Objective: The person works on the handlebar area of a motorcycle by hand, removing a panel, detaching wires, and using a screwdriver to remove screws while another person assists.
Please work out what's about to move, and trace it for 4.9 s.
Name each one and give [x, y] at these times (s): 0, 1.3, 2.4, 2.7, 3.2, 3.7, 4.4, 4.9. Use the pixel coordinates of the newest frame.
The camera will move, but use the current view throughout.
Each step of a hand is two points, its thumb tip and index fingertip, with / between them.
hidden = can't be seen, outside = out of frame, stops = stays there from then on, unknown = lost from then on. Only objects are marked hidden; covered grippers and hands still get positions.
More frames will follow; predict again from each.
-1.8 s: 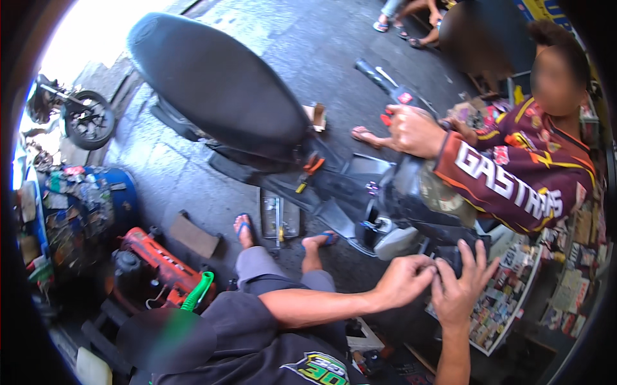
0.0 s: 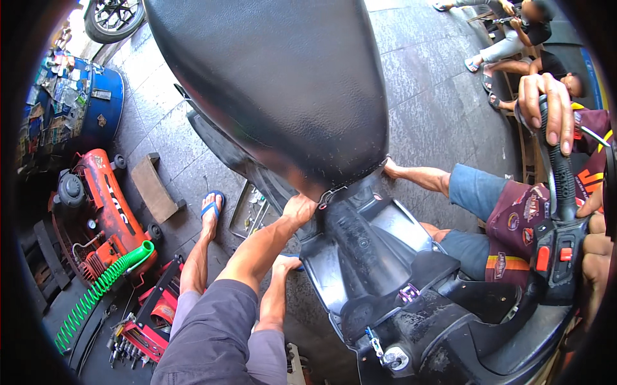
left hand: [311, 202]/[313, 197] outside outside outside outside outside outside outside

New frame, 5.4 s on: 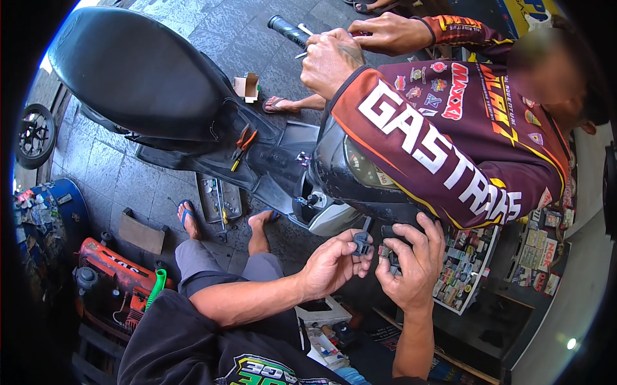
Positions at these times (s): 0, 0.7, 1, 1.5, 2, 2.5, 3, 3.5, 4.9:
wire connector plug: [385, 251] [390, 252] [387, 254] [386, 254] [380, 250] [375, 249] [369, 247] [373, 248] hidden
left hand: [352, 245]/[370, 238] [357, 239]/[382, 241] [354, 244]/[378, 246] [353, 246]/[373, 245] [358, 248]/[363, 237] [364, 250]/[361, 239] [354, 249]/[352, 238] [357, 246]/[351, 241] [360, 247]/[352, 242]
right hand: [391, 255]/[391, 245] [394, 257]/[396, 245] [392, 258]/[393, 247] [391, 258]/[392, 247] [385, 255]/[388, 245] [381, 256]/[386, 242] [377, 253]/[381, 243] [378, 252]/[381, 243] [379, 268]/[393, 250]

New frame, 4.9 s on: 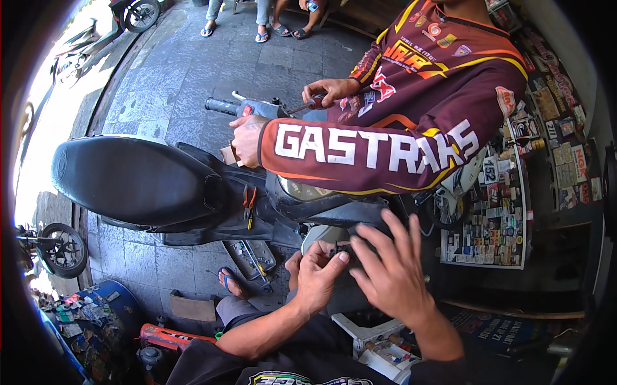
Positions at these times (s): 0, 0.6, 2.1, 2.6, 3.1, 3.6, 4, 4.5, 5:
left hand: [345, 252]/[340, 251] [349, 246]/[342, 253] [337, 223]/[341, 239] [337, 225]/[342, 240] [334, 222]/[341, 238] [331, 223]/[339, 239] [349, 253]/[339, 234] [362, 250]/[353, 234] [356, 253]/[351, 235]
right hand: [362, 265]/[364, 245] [329, 264]/[355, 251] [330, 264]/[349, 248] [333, 263]/[349, 251] [329, 263]/[351, 248] [329, 261]/[347, 248] [324, 261]/[347, 244] [335, 250]/[358, 239] [330, 255]/[357, 237]

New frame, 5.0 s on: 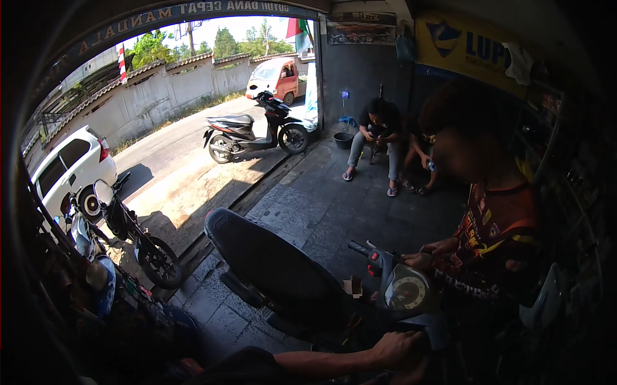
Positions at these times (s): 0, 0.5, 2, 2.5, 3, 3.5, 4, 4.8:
left hand: [414, 354]/[414, 341] [404, 349]/[410, 342] [387, 348]/[396, 349] [382, 334]/[385, 346] [374, 334]/[374, 341] [377, 342]/[377, 344] [368, 352]/[374, 346] [352, 242]/[355, 243]
right hand: [397, 360]/[421, 351] [397, 362]/[412, 348] [396, 357]/[411, 351] [387, 349]/[402, 345] [373, 347]/[392, 334] [380, 348]/[400, 337] [386, 354]/[398, 346] [386, 347]/[402, 337]

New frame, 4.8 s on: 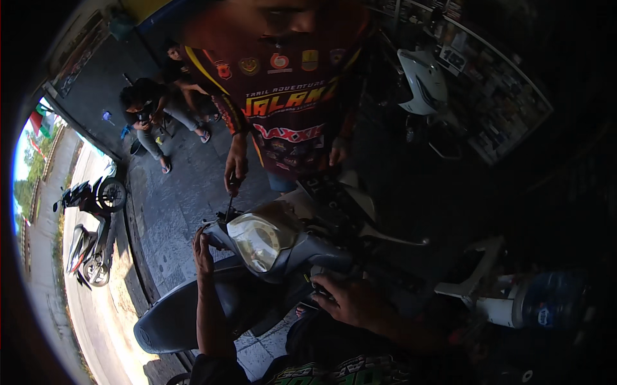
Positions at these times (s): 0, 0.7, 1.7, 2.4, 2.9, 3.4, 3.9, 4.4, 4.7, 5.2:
left hand: [201, 235]/[206, 228] [199, 243]/[195, 233] [240, 247]/[220, 223] [231, 253]/[217, 227] [232, 254]/[217, 227] [238, 252]/[222, 225] [239, 256]/[219, 226] [232, 253]/[221, 227] [237, 252]/[222, 226] [237, 255]/[219, 230]
right hand: [315, 299]/[316, 277] [312, 305]/[316, 286] [332, 294]/[337, 276] [356, 314]/[361, 282] [409, 265]/[414, 252] [416, 257]/[422, 249] [411, 260]/[417, 252] [408, 261]/[413, 252] [411, 261]/[416, 254] [468, 236]/[457, 251]

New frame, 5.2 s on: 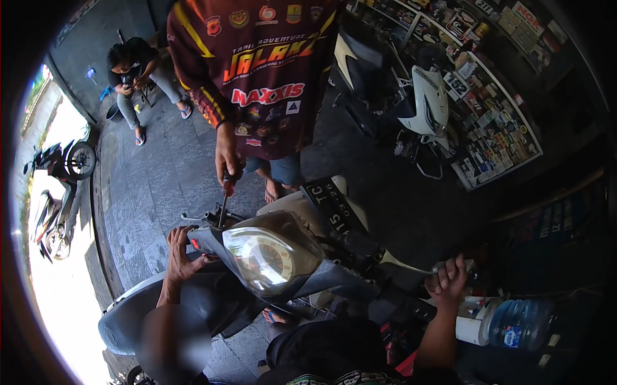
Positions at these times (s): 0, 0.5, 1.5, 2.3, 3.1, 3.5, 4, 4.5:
left hand: [212, 260]/[192, 228] [204, 264]/[187, 230] [214, 256]/[203, 220] [214, 255]/[197, 215] [210, 249]/[191, 214] [209, 255]/[189, 215] stops
right hand: [463, 263]/[451, 276] [384, 235]/[369, 237] [434, 273]/[429, 271] [432, 267]/[440, 261] [452, 255]/[452, 262] [449, 261]/[447, 266] [446, 267]/[441, 270] [443, 270]/[436, 275]

